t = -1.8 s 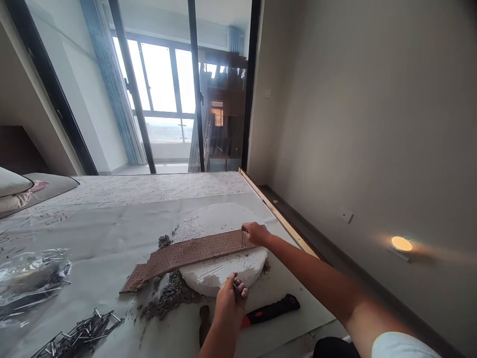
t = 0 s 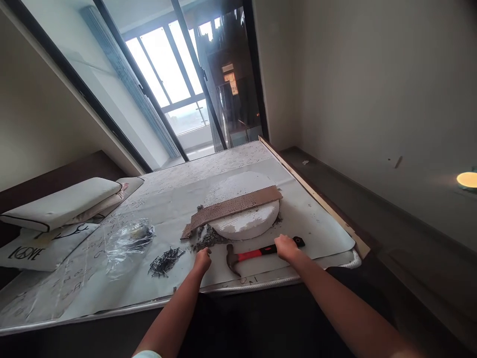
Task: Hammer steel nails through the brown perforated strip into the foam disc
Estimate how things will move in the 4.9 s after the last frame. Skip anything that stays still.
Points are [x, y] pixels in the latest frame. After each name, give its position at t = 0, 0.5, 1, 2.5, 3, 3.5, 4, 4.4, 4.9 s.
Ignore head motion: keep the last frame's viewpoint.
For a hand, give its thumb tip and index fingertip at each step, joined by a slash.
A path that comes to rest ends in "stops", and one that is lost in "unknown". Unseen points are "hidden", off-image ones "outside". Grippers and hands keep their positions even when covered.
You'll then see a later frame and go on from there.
red and black claw hammer: [263, 251] [265, 251] [262, 257] hidden [275, 206] [272, 203] [268, 201] [267, 204] [268, 206]
small bunch of steel nails: [208, 253] [209, 264] [205, 267] stops
left hand: [207, 259]/[212, 254] [205, 262]/[207, 255] [205, 266]/[203, 270] [251, 183]/[249, 184] [251, 186]/[252, 188] [250, 188]/[252, 189] [250, 190]/[252, 193] stops
right hand: [283, 249]/[279, 246] [279, 254]/[274, 245] [272, 262]/[272, 261] unknown

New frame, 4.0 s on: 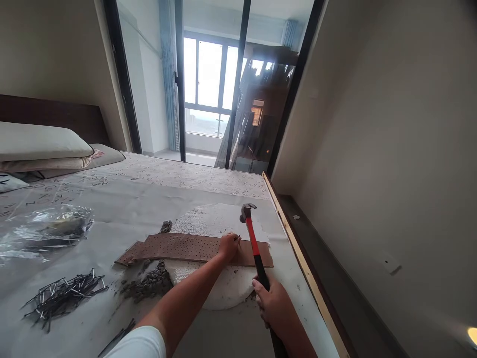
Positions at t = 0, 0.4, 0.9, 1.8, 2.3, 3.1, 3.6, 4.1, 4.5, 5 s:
red and black claw hammer: [262, 272] [258, 275] [258, 278] [262, 276] [265, 281] [270, 291] [277, 285] [275, 279] [277, 277] [271, 275]
steel nail: hidden hidden hidden hidden hidden hidden [133, 300] [242, 237] [244, 239] [244, 241]
left hand: [241, 238]/[242, 243] [241, 239]/[243, 244] [242, 240]/[243, 243] [237, 239]/[239, 238] [208, 241]/[210, 237] [111, 355]/[112, 357] [139, 300]/[136, 299] [244, 234]/[242, 238] [248, 234]/[246, 236] [246, 236]/[246, 238]
right hand: [250, 281]/[252, 286] [247, 286]/[250, 289] [250, 289]/[251, 290] [255, 292]/[253, 290] unknown

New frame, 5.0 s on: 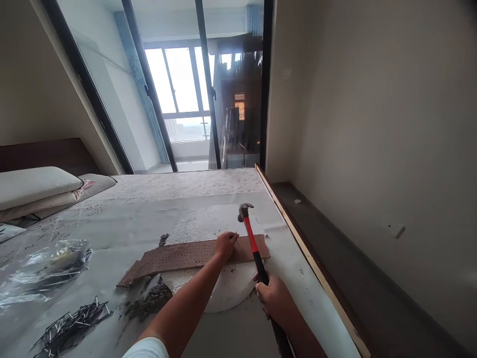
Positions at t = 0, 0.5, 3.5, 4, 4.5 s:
red and black claw hammer: [262, 271] [253, 275] [257, 293] [256, 283] [260, 273]
steel nail: hidden hidden hidden [143, 315] [229, 239]
left hand: [238, 234]/[240, 237] [237, 237]/[239, 240] outside [141, 323]/[145, 321] [231, 238]/[230, 242]
right hand: [255, 287]/[254, 281] [252, 295]/[250, 293] [252, 308]/[255, 311] [247, 296]/[250, 296] [251, 282]/[253, 279]

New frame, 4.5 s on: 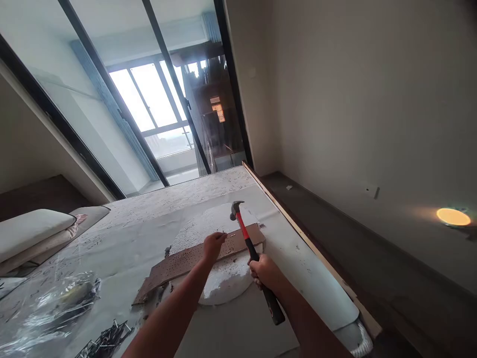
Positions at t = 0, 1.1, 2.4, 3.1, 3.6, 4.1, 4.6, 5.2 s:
red and black claw hammer: [255, 258] [255, 258] [251, 264] [252, 268] [254, 269] [256, 270] [260, 260] [263, 257]
steel nail: [226, 237] [237, 236] [234, 236] hidden hidden hidden hidden hidden
steel nail: hidden hidden hidden hidden hidden hidden [207, 262] [237, 233]
left hand: [227, 235]/[227, 239] [236, 233]/[238, 235] [232, 237]/[233, 235] [214, 232]/[217, 232] outside outside [207, 260]/[206, 268] [238, 228]/[239, 230]
right hand: [248, 267]/[250, 264] [251, 270]/[249, 270] [251, 280]/[250, 280] [250, 282]/[253, 285] unknown

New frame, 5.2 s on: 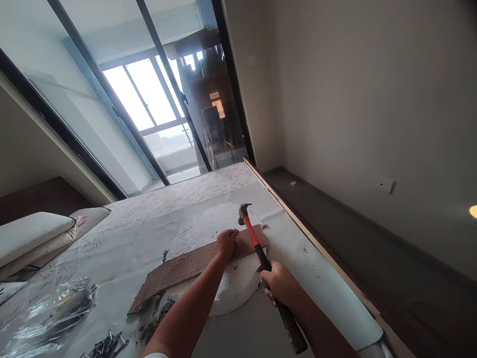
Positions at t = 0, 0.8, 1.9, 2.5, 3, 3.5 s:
red and black claw hammer: [267, 267] [261, 268] [260, 269] [256, 275] [253, 280] [255, 284]
left hand: [238, 231]/[240, 233] [239, 235]/[241, 238] [240, 238]/[242, 240] [239, 240]/[242, 242] [217, 233]/[221, 232] [195, 280]/[202, 272]
right hand: [261, 279]/[258, 270] [258, 286]/[256, 281] [256, 289]/[255, 286] [257, 292]/[255, 292] [254, 296]/[253, 298] [251, 296]/[252, 296]

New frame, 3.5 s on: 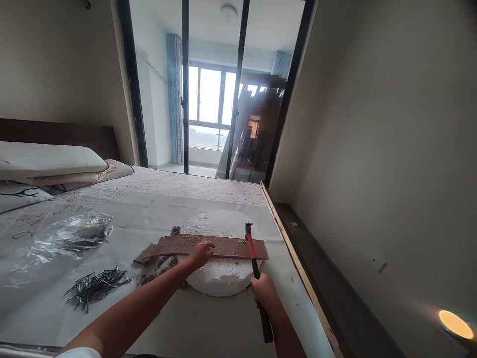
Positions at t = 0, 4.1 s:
red and black claw hammer: [256, 273] [264, 259]
left hand: [211, 251]/[216, 248] [248, 236]/[248, 239]
right hand: [251, 280]/[251, 280] [260, 269]/[259, 268]

